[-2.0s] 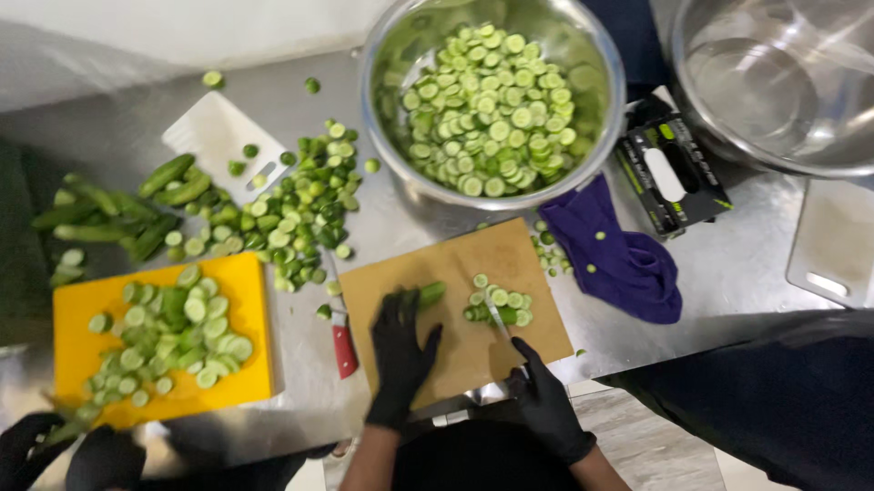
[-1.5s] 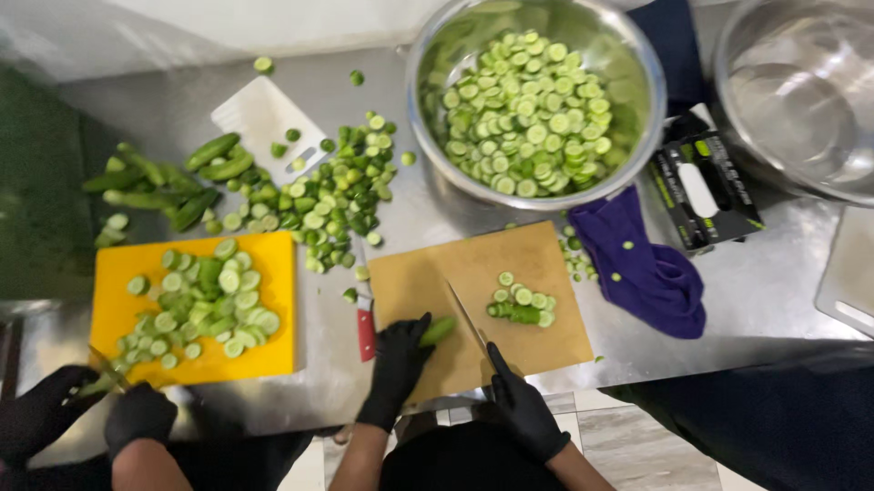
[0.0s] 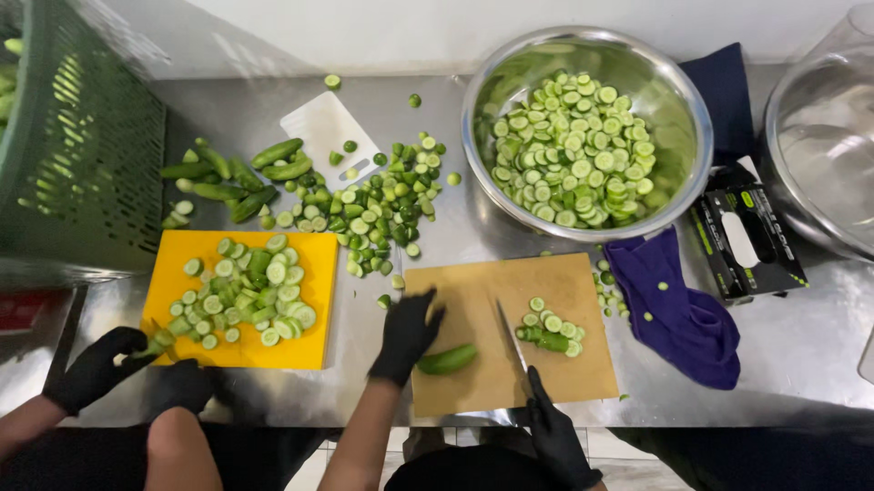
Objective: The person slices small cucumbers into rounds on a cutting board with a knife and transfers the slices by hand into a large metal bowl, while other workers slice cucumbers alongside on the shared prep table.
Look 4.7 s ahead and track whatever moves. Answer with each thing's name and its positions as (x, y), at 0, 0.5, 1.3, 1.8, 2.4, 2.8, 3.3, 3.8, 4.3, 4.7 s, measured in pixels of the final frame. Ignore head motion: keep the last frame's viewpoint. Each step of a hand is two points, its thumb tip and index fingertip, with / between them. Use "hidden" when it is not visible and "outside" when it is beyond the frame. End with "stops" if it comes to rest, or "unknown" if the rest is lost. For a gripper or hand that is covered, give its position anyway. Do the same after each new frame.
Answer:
steel chef's knife: (518, 355) (528, 342) (512, 345) (503, 347) (500, 346) (499, 347) (507, 349) (501, 349) stops
small cucumber: (447, 360) (479, 360) stops
left hand: (446, 313)/(435, 282) (473, 378)/(471, 350) (477, 378)/(475, 351) (478, 377)/(475, 350) (481, 376)/(478, 349) (474, 378)/(478, 347) (478, 377)/(474, 352) (477, 376)/(477, 351) (477, 376)/(475, 354) (477, 374)/(471, 356)
right hand: (528, 408)/(534, 369) (533, 394)/(538, 352) (517, 399)/(522, 354) (513, 397)/(517, 352) (507, 407)/(515, 355) (505, 417)/(513, 357) (510, 404)/(516, 355) (507, 415)/(513, 357) (504, 414)/(511, 357) (502, 408)/(505, 357)

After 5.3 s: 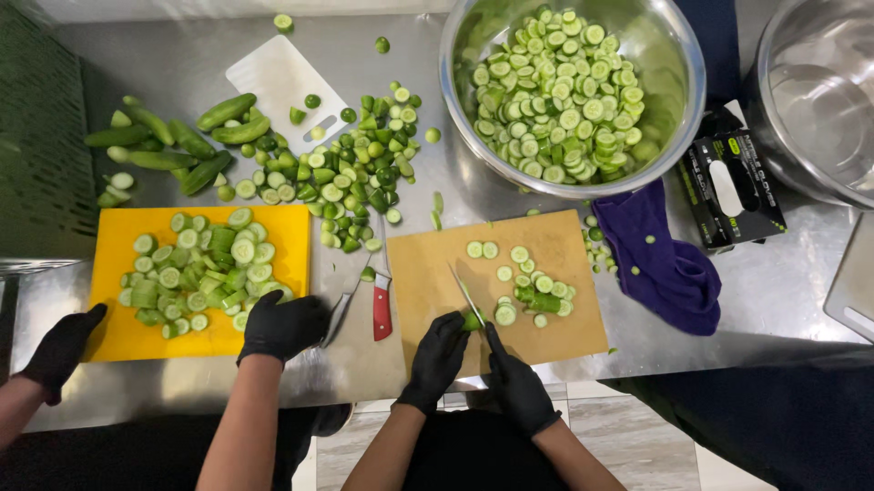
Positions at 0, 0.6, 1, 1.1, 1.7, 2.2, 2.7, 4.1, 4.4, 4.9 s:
steel chef's knife: (479, 316) (475, 318) (472, 321) (474, 322) (494, 320) (489, 322) (488, 319) (465, 341) (453, 331) (484, 336)
left hand: (467, 335)/(461, 320) (466, 330)/(460, 317) (463, 329)/(459, 317) (467, 330)/(460, 315) (480, 327)/(477, 313) (478, 326)/(478, 313) (481, 325)/(478, 313) (409, 177)/(410, 179) (396, 180)/(392, 164) (440, 298)/(437, 249)
right hand: (491, 373)/(492, 323) (488, 370)/(489, 321) (483, 377)/(485, 328) (486, 377)/(488, 329) (495, 375)/(503, 327) (483, 400)/(502, 332) (491, 384)/(497, 332) (467, 347)/(483, 355) (473, 361)/(457, 333) (529, 343)/(568, 283)

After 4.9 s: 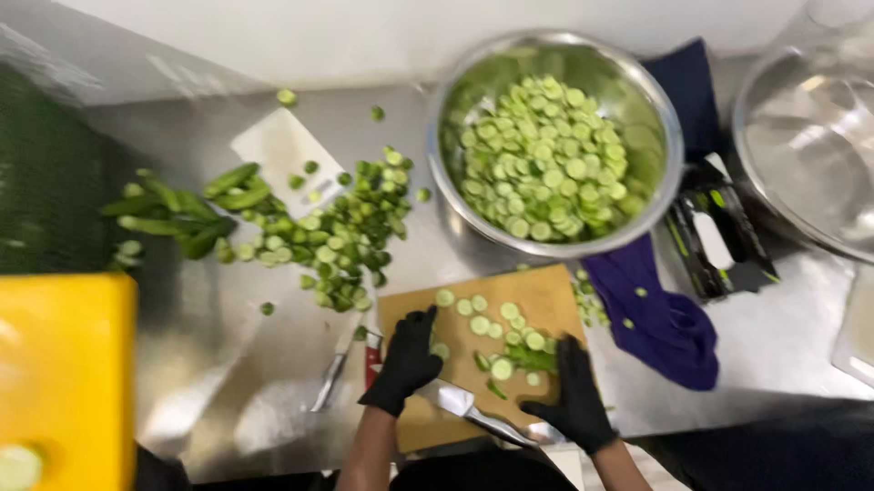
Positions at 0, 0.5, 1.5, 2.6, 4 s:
pile of cucumber slices: (523, 353) (510, 344) (570, 219) hidden hidden
small handful of cucumber slices: hidden hidden (529, 350) (529, 350) (525, 323)
left hand: (434, 355)/(430, 306) (501, 383)/(502, 322) (544, 235)/(536, 189) (517, 239)/(505, 232) (510, 366)/(506, 293)
right hand: (525, 403)/(561, 340) (510, 361)/(505, 329) (604, 248)/(616, 220) (615, 342)/(617, 314) (515, 372)/(509, 304)

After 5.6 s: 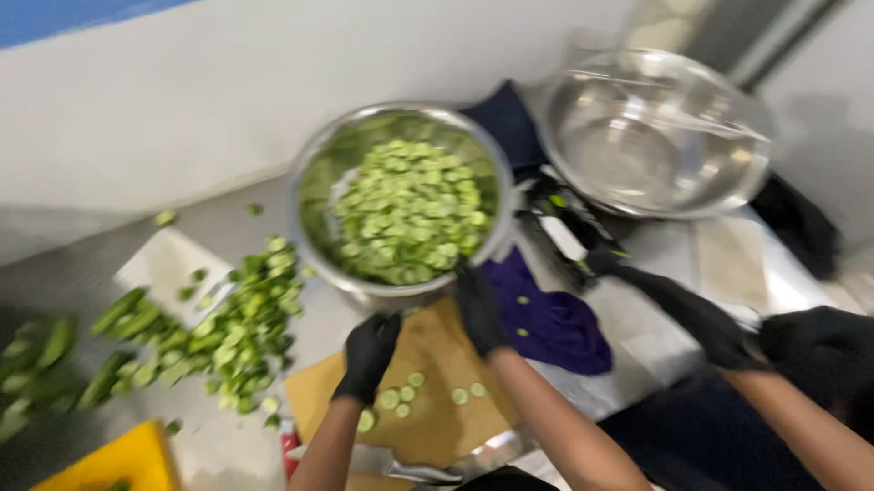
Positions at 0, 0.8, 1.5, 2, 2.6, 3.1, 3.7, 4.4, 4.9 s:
steel chef's knife: (389, 465) (389, 465) (389, 465) (389, 465) (389, 465) (389, 465) (389, 465) (408, 423) (420, 395)
small cucumber: (105, 379) (105, 379) (105, 379) (105, 379) (105, 379) (105, 379) (105, 379) (105, 379) (91, 360)
few cucumber slices: (402, 396) (402, 396) (402, 396) (402, 396) (406, 385) (433, 371) hidden hidden hidden
left hand: (398, 314)/(389, 327) (382, 416)/(362, 371) (364, 380)/(361, 372) (370, 284)/(348, 269) (403, 390)/(399, 382) (412, 378)/(412, 370) (370, 281)/(354, 273) (150, 361)/(119, 357) (109, 350)/(79, 343)
right hand: (448, 275)/(448, 258) (465, 403)/(456, 384) (427, 364)/(414, 340) (430, 395)/(417, 372) (412, 388)/(408, 369) (436, 358)/(440, 359) (436, 381)/(432, 371) unknown

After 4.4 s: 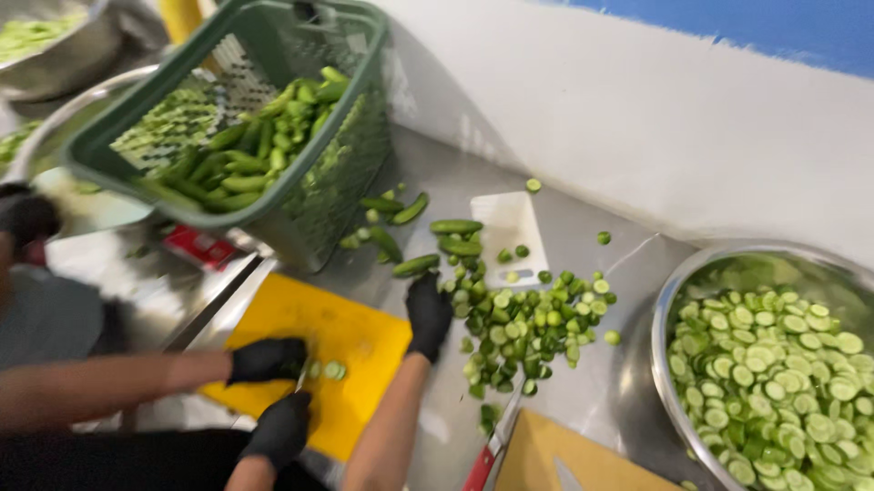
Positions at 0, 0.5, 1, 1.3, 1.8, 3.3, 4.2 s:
small cucumber: (415, 266) (426, 253) outside outside outside outside outside
left hand: (448, 290)/(436, 268) (437, 259)/(430, 239) outside outside outside outside outside

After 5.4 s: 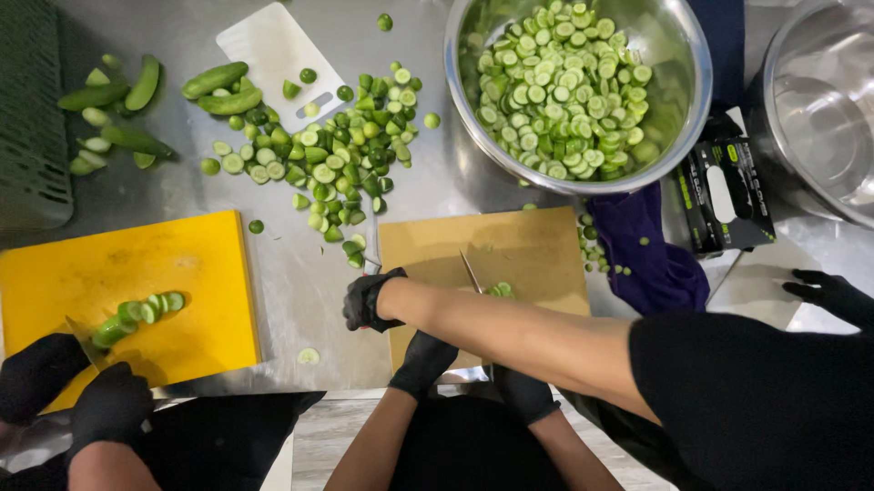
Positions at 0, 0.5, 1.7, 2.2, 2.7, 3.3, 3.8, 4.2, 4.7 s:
steel chef's knife: (481, 293) (476, 273) (484, 308) (473, 310) (468, 316) (470, 314) (467, 308) (478, 302) (448, 324)
left hand: (459, 330)/(464, 312) (456, 322)/(455, 303) (460, 326)/(457, 308) (459, 326)/(456, 311) (457, 326)/(454, 312) (461, 322)/(462, 310) (464, 320)/(460, 309) (454, 312)/(450, 294) (330, 225)/(318, 214)
right hand: (498, 351)/(499, 329) (496, 344)/(498, 328) (489, 363)/(493, 313) (478, 370)/(484, 318) (473, 375)/(478, 320) (479, 364)/(482, 318) (475, 358)/(478, 314) (488, 344)/(489, 308) (463, 359)/(460, 319)

